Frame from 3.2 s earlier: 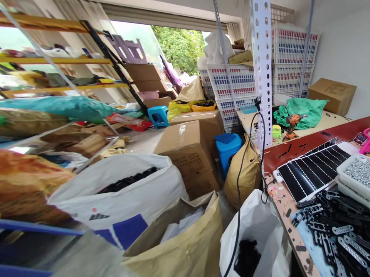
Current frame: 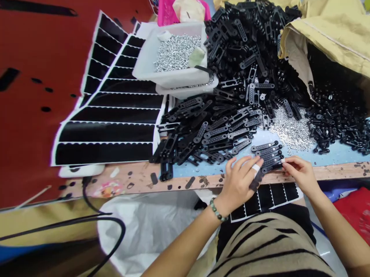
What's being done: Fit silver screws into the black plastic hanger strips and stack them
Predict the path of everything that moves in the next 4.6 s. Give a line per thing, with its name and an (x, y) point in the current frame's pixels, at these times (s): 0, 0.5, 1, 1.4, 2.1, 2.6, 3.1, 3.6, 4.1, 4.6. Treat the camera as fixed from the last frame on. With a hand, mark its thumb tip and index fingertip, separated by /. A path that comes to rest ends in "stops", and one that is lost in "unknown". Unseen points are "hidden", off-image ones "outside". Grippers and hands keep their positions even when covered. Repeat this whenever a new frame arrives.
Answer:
small strip of black sticker pads: (256, 181) (262, 193) (262, 193) (265, 188) (256, 191) (257, 189) (257, 188) (259, 184) (235, 178) (254, 184)
left hand: (259, 179)/(265, 162) (251, 193)/(270, 176) (255, 190)/(269, 175) (259, 186)/(269, 173) (252, 186)/(260, 170) (250, 188)/(262, 170) (253, 185)/(262, 170) (254, 183)/(264, 168) (245, 176)/(252, 157) (248, 183)/(259, 166)
right hand: (284, 163)/(282, 164) (277, 165)/(276, 167) (278, 165)/(276, 167) (277, 163)/(280, 161) (273, 161)/(272, 163) (271, 160)/(269, 162) (271, 160)/(270, 162) (270, 159)/(271, 152) (266, 177)/(261, 174) (266, 155)/(264, 157)

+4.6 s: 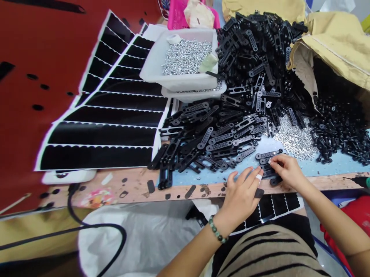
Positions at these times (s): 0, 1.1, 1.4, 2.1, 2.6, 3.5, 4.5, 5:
bunch of black plastic hanger strips: (271, 166) (271, 166) (271, 166) (271, 166) (271, 166) (271, 166) (293, 167) (310, 175)
left hand: (253, 192)/(264, 174) (262, 182)/(268, 166) (261, 182)/(268, 167) (261, 182)/(267, 164) (260, 173)/(262, 160) (259, 170)/(265, 158) (270, 163)/(276, 156) (294, 168)/(291, 177)
right hand: (272, 163)/(269, 165) (275, 157)/(274, 159) (273, 157)/(272, 158) (264, 183)/(262, 187) (268, 151)/(269, 152) (269, 152)/(269, 152) (288, 156)/(283, 155) (295, 166)/(285, 165)

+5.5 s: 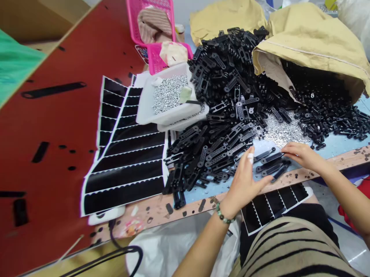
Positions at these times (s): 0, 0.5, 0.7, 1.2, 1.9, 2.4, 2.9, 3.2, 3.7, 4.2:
bunch of black plastic hanger strips: (273, 164) (275, 162) (273, 162) (271, 161) (270, 157) (270, 156) (268, 158) (272, 158) (273, 160) (265, 175)
left hand: (272, 176)/(258, 149) (276, 175)/(268, 153) (277, 174)/(269, 152) (277, 174)/(274, 156) (270, 173)/(264, 152) (276, 172)/(263, 148) (273, 168)/(266, 152) (275, 170)/(267, 152) (278, 173)/(264, 150) (256, 169)/(257, 155)
right hand: (284, 155)/(278, 155) (284, 155)/(274, 150) (283, 159)/(276, 153) (281, 161)/(273, 155) (272, 173)/(266, 162) (279, 163)/(274, 151) (274, 167)/(267, 159) (286, 162)/(282, 153) (277, 151)/(276, 145) (259, 153)/(256, 148)

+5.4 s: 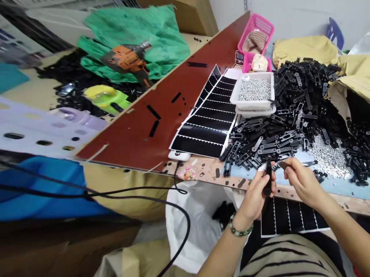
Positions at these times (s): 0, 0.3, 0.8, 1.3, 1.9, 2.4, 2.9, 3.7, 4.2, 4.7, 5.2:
single black plastic hanger strip: (268, 178) (275, 179) (278, 174) (285, 178) (285, 173) (275, 179) (249, 165) (269, 181) (275, 180) (281, 178) (285, 183)
small blade with pale green taped handle: (283, 165) (284, 169) (288, 171) (294, 174) (290, 173) (306, 146) (277, 145) (293, 173) (292, 172) (290, 174) (294, 179)
left hand: (270, 174)/(273, 164) (277, 176)/(278, 165) (282, 179)/(279, 164) (287, 180)/(291, 175) (288, 179)/(287, 171) (278, 173)/(284, 174) (248, 162)/(251, 154) (259, 179)/(270, 175) (281, 181)/(279, 179) (287, 183)/(285, 182) (289, 185)/(288, 188)
right hand: (286, 169)/(281, 170) (286, 173)/(285, 179) (292, 172)/(294, 182) (295, 176)/(294, 183) (289, 173)/(295, 181) (307, 150)/(305, 149) (274, 149)/(273, 152) (281, 178)/(279, 173) (299, 176)/(293, 177) (294, 178)/(294, 184) (295, 178)/(301, 189)

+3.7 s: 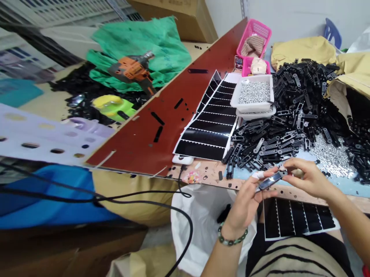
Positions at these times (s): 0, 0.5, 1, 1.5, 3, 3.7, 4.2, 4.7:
bunch of black plastic hanger strips: (321, 174) (321, 174) (321, 174) (321, 174) (321, 174) (321, 174) (317, 169) (249, 206)
single black plastic hanger strip: (270, 181) (276, 180) (282, 178) (286, 183) (265, 184) (319, 164) hidden hidden
small blade with pale green taped handle: (294, 172) (293, 172) (291, 175) (295, 180) (267, 99) (262, 93) stops
left hand: (260, 180)/(271, 175) (282, 181)/(281, 179) (288, 183)/(287, 182) (290, 185)/(290, 188) (261, 177)/(271, 188) (307, 185)/(292, 162) (312, 180)/(308, 157) (251, 215)/(250, 186)
right hand: (282, 178)/(279, 173) (300, 175)/(294, 176) (295, 178)/(296, 183) (296, 177)/(303, 189) (269, 96)/(267, 95) (322, 173)/(319, 165) (334, 171)/(325, 162) (345, 264)/(333, 240)

